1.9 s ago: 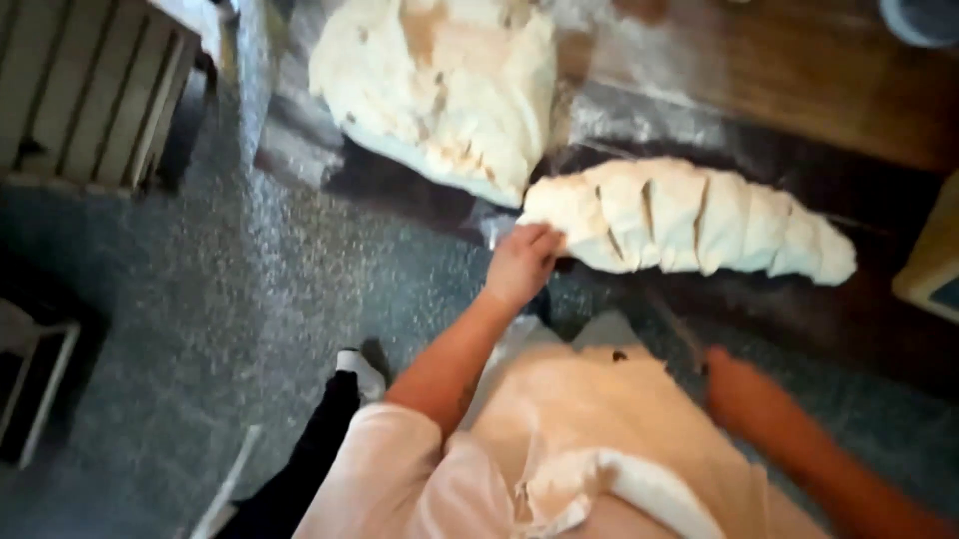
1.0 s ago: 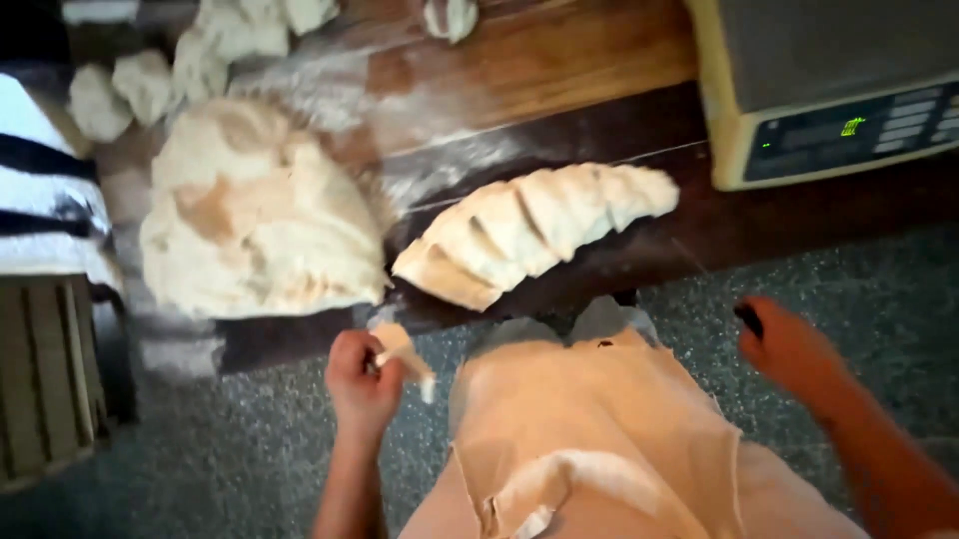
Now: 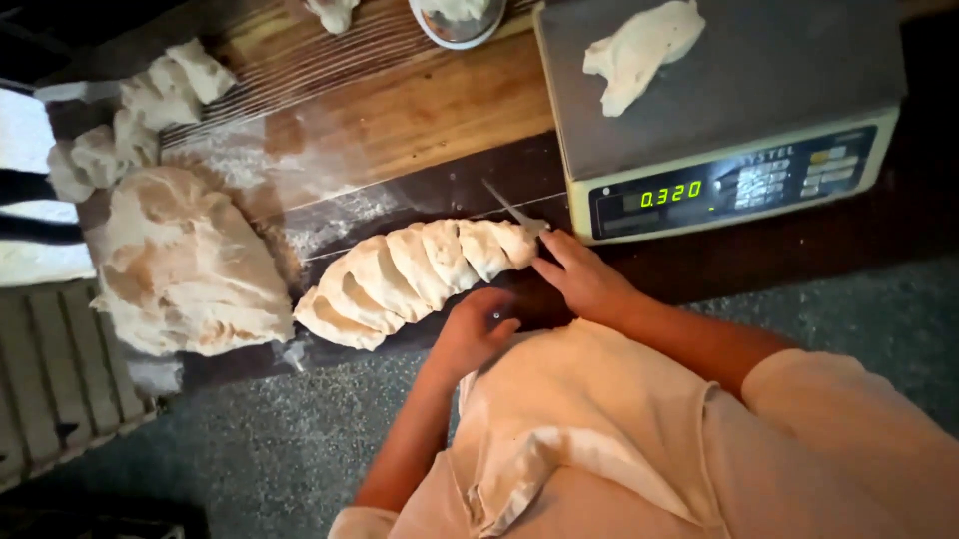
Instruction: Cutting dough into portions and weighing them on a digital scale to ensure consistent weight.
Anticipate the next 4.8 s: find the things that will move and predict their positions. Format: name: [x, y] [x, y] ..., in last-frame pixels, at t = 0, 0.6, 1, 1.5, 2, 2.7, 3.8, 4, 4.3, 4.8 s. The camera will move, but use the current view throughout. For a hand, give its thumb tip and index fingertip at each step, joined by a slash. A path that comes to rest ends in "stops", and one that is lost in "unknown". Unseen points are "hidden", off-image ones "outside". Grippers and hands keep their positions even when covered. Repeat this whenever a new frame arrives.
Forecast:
black-handled knife: [530, 226] [362, 254] stops
tapered dough portion: [644, 52] [644, 52] [644, 52] [644, 52] [644, 52] [644, 52] [576, 83] [527, 160] [735, 115] hidden
small dough end piece: [517, 246] [517, 246] [499, 251] [541, 247] [595, 261] hidden hidden hidden hidden hidden
left hand: [518, 327]/[515, 303] [487, 312]/[492, 289] [503, 271]/[501, 249] [546, 259]/[537, 195] [529, 225]/[529, 200] [516, 204]/[504, 170] [490, 215]/[470, 167] [468, 160]/[513, 121] [671, 225]/[702, 166] [632, 317]/[629, 308]
right hand: [534, 269]/[534, 236] [545, 288]/[540, 269] [518, 260]/[524, 250] [521, 257]/[530, 218] [600, 286]/[577, 247] [492, 233]/[493, 197] [580, 101]/[559, 62] [519, 196]/[527, 162] [748, 131]/[778, 66] [853, 61]/[824, 17]

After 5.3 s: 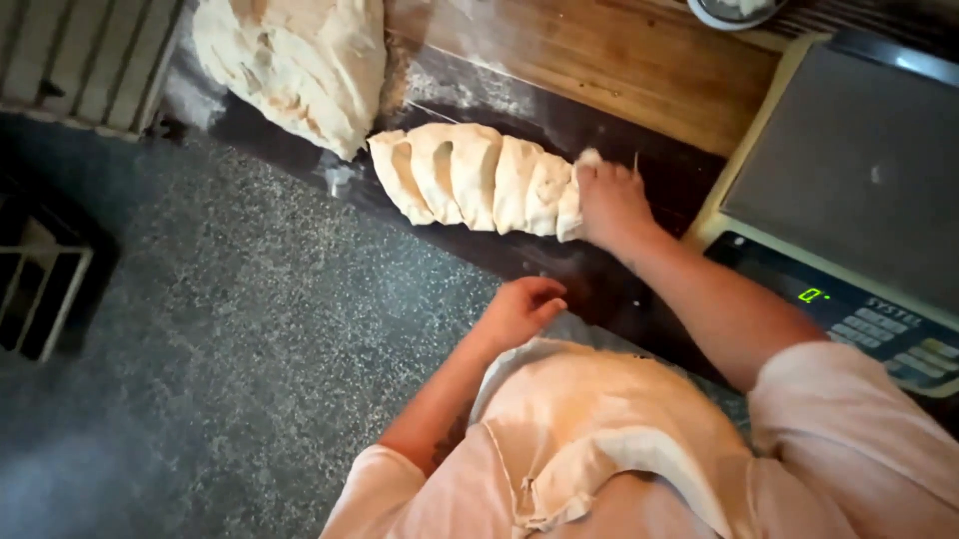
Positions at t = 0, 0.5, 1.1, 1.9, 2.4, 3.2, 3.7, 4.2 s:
lumpy dough portion: [575, 207] [897, 191] [957, 160] [898, 165] hidden hidden hidden hidden
rounded dough portion: [547, 195] [546, 198] [574, 200] [571, 254] [617, 262] [899, 193] [899, 193] [868, 171]
left hand: [560, 303]/[565, 293] [553, 239]/[572, 195] [570, 190]/[568, 168] [570, 266]/[576, 254] [597, 262]/[623, 234] [803, 211]/[779, 161] [807, 222]/[804, 158] [915, 228]/[944, 225]
right hand: [574, 223]/[583, 175] [796, 258]/[870, 216] [588, 298]/[624, 208] [861, 172]/[922, 117] [956, 249]/outside outside [953, 257]/outside [906, 411]/[888, 392]

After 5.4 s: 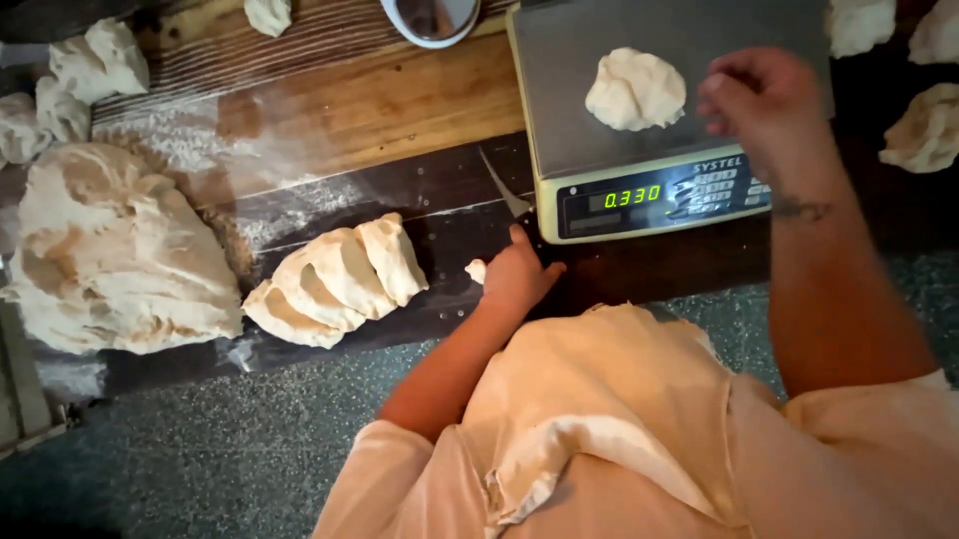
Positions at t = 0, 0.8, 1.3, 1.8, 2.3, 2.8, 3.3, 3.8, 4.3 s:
black-handled knife: [518, 207] [530, 199] [518, 173] stops
oblong dough portion: [393, 259] [393, 259] [387, 243] [579, 186] [612, 77] [649, 79] [649, 79] [615, 83] [678, 68]
small dough scrap: hidden hidden hidden hidden [694, 110] [700, 230] [443, 255] [434, 253] [434, 253]
left hand: [558, 267]/[511, 229] [522, 241]/[498, 227] [435, 267]/[381, 256] [540, 183]/[545, 157] [694, 86]/[705, 60] [764, 260]/[757, 213] [492, 277]/[477, 251] [682, 101]/[724, 30] [714, 159]/[714, 92]

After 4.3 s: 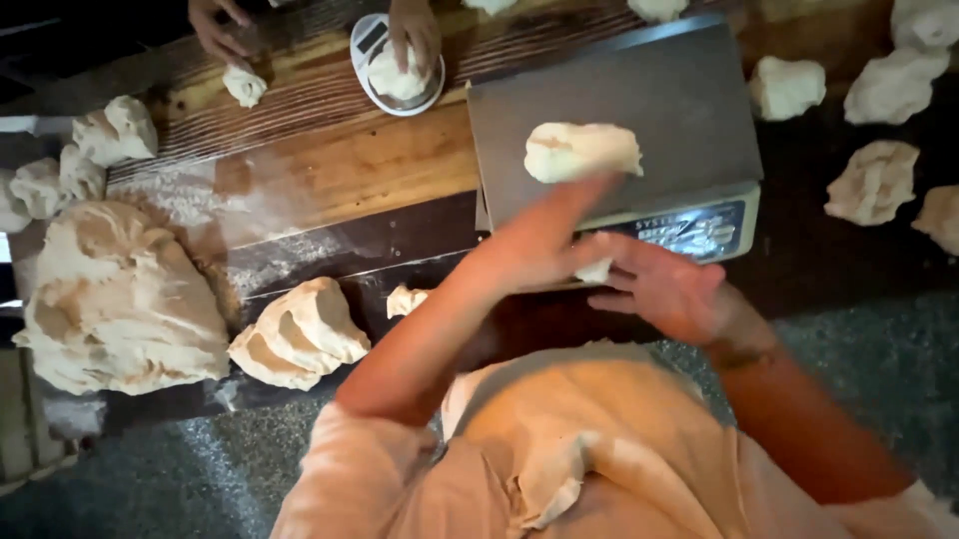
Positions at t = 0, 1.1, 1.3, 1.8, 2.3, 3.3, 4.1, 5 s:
oblong dough portion: [581, 153] [512, 215] [565, 250] hidden hidden hidden hidden hidden
thick dough portion: [328, 320] [328, 320] [328, 320] [328, 320] [328, 320] [467, 204] [608, 129] [566, 137]
left hand: [614, 235]/[619, 171] [473, 246]/[452, 206] [542, 256]/[537, 208] [567, 304]/[561, 284] [374, 336]/[358, 326] [415, 261]/[400, 222] [628, 186]/[628, 79] [500, 266]/[480, 209]
right hand: [719, 268]/[599, 239] [501, 197]/[506, 186] [561, 211]/[574, 165] [840, 274]/[817, 255] [630, 226]/[620, 210] [499, 202]/[495, 186] [715, 317]/[582, 274] [575, 151]/[603, 114]

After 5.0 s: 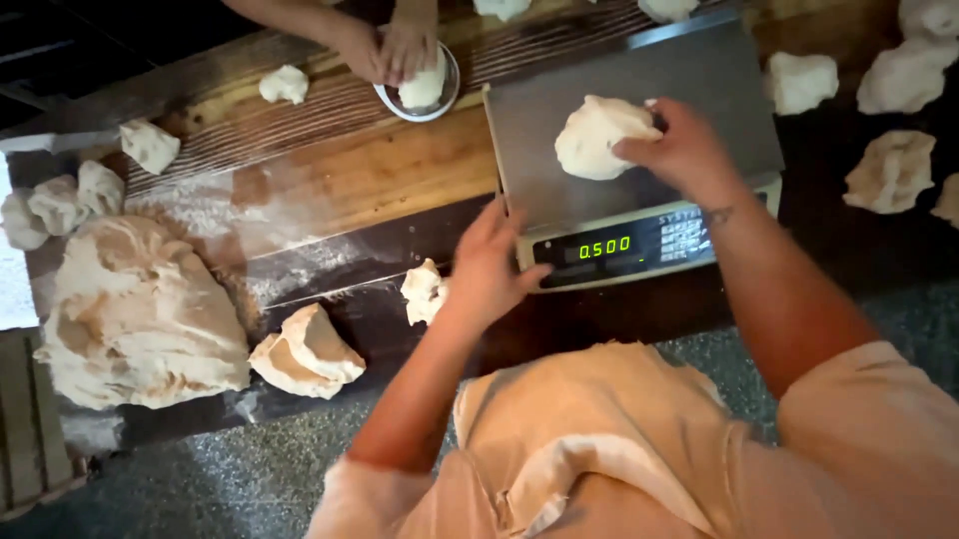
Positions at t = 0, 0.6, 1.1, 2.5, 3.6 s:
thick dough portion: [604, 136] [629, 132] [590, 146] [598, 132] [600, 117]
left hand: [544, 266]/[523, 209] [633, 143]/[637, 82] [536, 302]/[544, 277] [591, 228]/[590, 161] [463, 310]/[435, 262]
right hand: [617, 149]/[642, 111] [637, 382]/[579, 339] [575, 315]/[551, 278] [607, 161]/[638, 98] [823, 149]/[826, 138]

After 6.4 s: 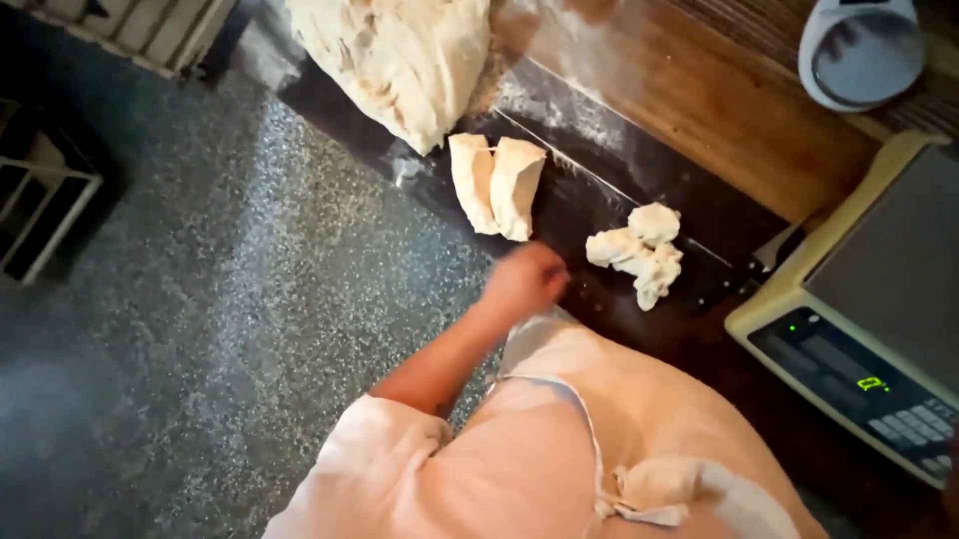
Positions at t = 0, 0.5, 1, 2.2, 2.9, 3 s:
wedge-shaped dough portion: [474, 183] [455, 170] [698, 216] outside outside outside
torn dough chunk: hidden hidden hidden [926, 436] [639, 216] [657, 231]
left hand: [565, 278]/[560, 268] [450, 169]/[448, 159] [611, 241]/[669, 167] [947, 337]/outside [613, 211]/[625, 200] [626, 221]/[637, 207]

